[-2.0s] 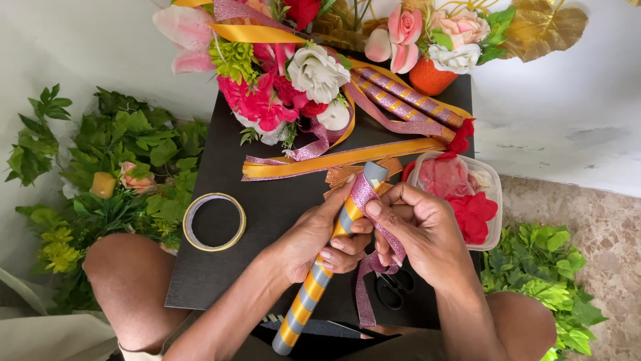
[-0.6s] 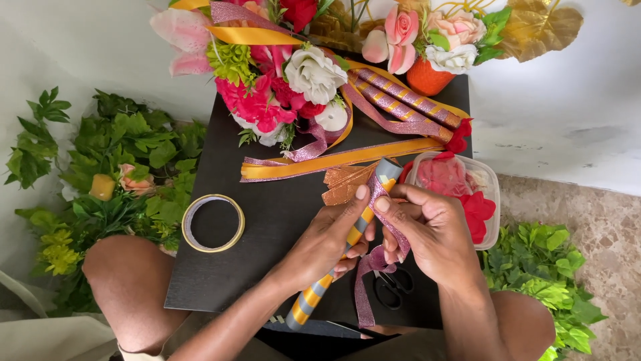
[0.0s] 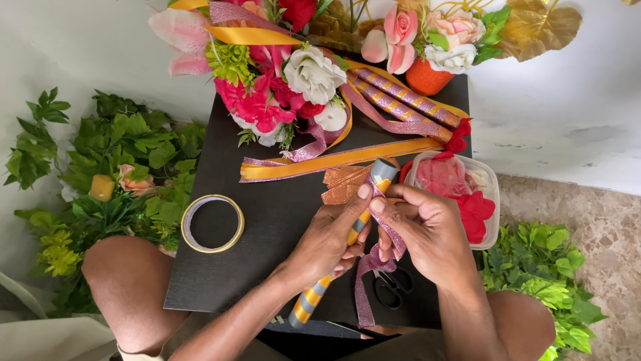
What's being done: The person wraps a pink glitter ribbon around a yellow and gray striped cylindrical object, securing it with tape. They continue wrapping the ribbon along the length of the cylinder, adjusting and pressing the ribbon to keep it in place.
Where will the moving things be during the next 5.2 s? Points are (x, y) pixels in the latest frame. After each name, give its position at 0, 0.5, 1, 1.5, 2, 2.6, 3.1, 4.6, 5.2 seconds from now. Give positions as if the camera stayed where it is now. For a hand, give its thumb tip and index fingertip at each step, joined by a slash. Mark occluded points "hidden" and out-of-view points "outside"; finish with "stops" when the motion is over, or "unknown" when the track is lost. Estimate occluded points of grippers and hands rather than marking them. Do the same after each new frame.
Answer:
left hand: (368, 187)/(365, 242) (349, 166)/(354, 228) (345, 167)/(348, 229) (345, 168)/(346, 230) (346, 174)/(344, 235) (354, 175)/(367, 245) (370, 188)/(365, 242) (346, 169)/(345, 230) (343, 177)/(342, 237)
right hand: (371, 205)/(364, 210) (369, 205)/(370, 221) (368, 206)/(370, 222) (368, 206)/(368, 221) (366, 210)/(365, 210) (371, 208)/(364, 212) (372, 206)/(364, 210) (369, 204)/(366, 218) (367, 209)/(363, 206)

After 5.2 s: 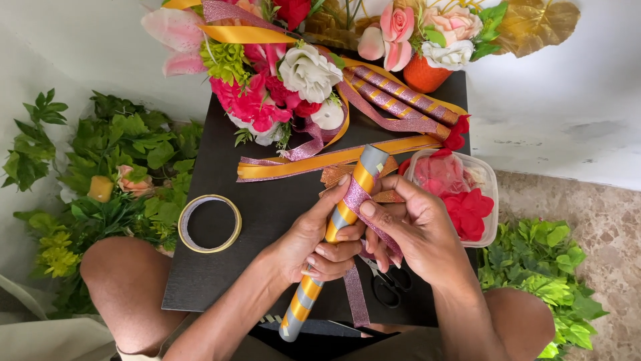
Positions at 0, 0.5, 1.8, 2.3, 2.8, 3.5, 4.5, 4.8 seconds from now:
yellow and gray striped cylinder: (332, 243) (335, 247) (334, 227) (336, 232) (336, 235) (337, 239) (346, 227) (345, 227)
left hand: (340, 176)/(339, 236) (345, 181)/(342, 241) (351, 171)/(351, 231) (349, 167)/(351, 232) (344, 171)/(345, 233) (345, 174)/(343, 237) (365, 184)/(361, 241) (365, 186)/(357, 242)
right hand: (363, 208)/(360, 205) (366, 212)/(358, 218) (366, 210)/(364, 217) (366, 208)/(366, 220) (366, 206)/(368, 222) (365, 210)/(359, 204) (370, 205)/(364, 211) (369, 205)/(364, 210)

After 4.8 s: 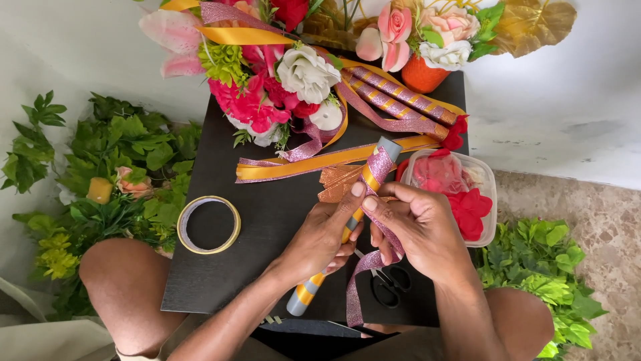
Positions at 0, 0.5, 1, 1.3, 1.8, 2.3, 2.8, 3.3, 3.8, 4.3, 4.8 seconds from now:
left hand: (362, 186)/(356, 241) (346, 166)/(347, 230) (344, 168)/(345, 232) (342, 169)/(343, 233) (342, 173)/(340, 237) (345, 176)/(356, 245) (361, 186)/(361, 240) (355, 177)/(351, 233) (344, 166)/(345, 229) (342, 168)/(346, 231) (340, 172)/(342, 234)
right hand: (367, 204)/(362, 209) (364, 208)/(364, 220) (364, 205)/(364, 220) (362, 205)/(363, 222) (363, 210)/(360, 207) (365, 210)/(356, 212) (367, 204)/(361, 210) (365, 207)/(361, 213) (366, 206)/(365, 220) stops

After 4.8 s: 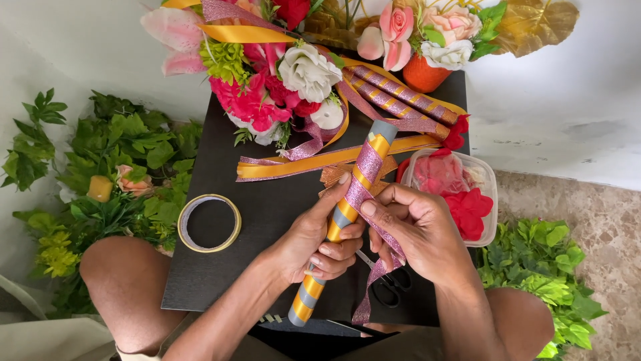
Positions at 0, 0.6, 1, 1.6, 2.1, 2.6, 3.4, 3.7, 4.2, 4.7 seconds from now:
yellow and gray striped cylinder: (342, 223) (343, 229) (353, 216) (350, 214) (338, 205) (340, 212) (342, 217) (342, 220) (356, 206) (353, 207)
left hand: (341, 171)/(343, 233) (341, 180)/(339, 240) (357, 177)/(365, 238) (363, 184)/(357, 237) (344, 166)/(345, 226) (342, 166)/(343, 227) (340, 175)/(338, 232) (340, 179)/(335, 235) (358, 178)/(362, 236) (360, 181)/(356, 236)
right hand: (364, 208)/(367, 224) (363, 215)/(355, 216) (368, 207)/(361, 208) (365, 203)/(363, 208) (365, 206)/(363, 218) (364, 206)/(363, 220) (361, 211)/(360, 208) (361, 213)/(353, 217) (366, 205)/(361, 206) (365, 204)/(359, 207)

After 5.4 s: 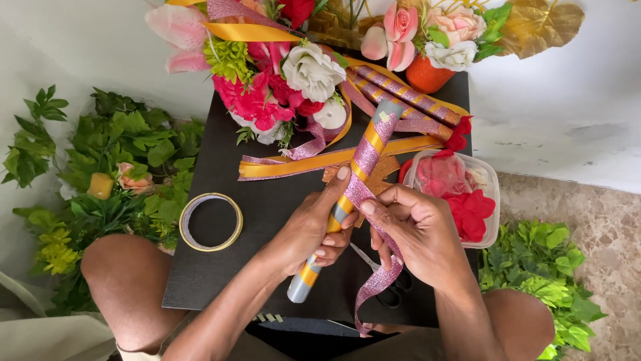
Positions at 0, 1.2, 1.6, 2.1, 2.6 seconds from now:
yellow and gray striped cylinder: (344, 202) (347, 211) (348, 214) (365, 198) (361, 200)
left hand: (347, 164)/(347, 226) (343, 172)/(341, 233) (343, 178)/(339, 234) (361, 179)/(366, 239) (363, 184)/(359, 237)
right hand: (363, 208)/(364, 222) (360, 214)/(361, 220) (361, 212)/(354, 214) (370, 205)/(366, 209) (366, 204)/(363, 206)

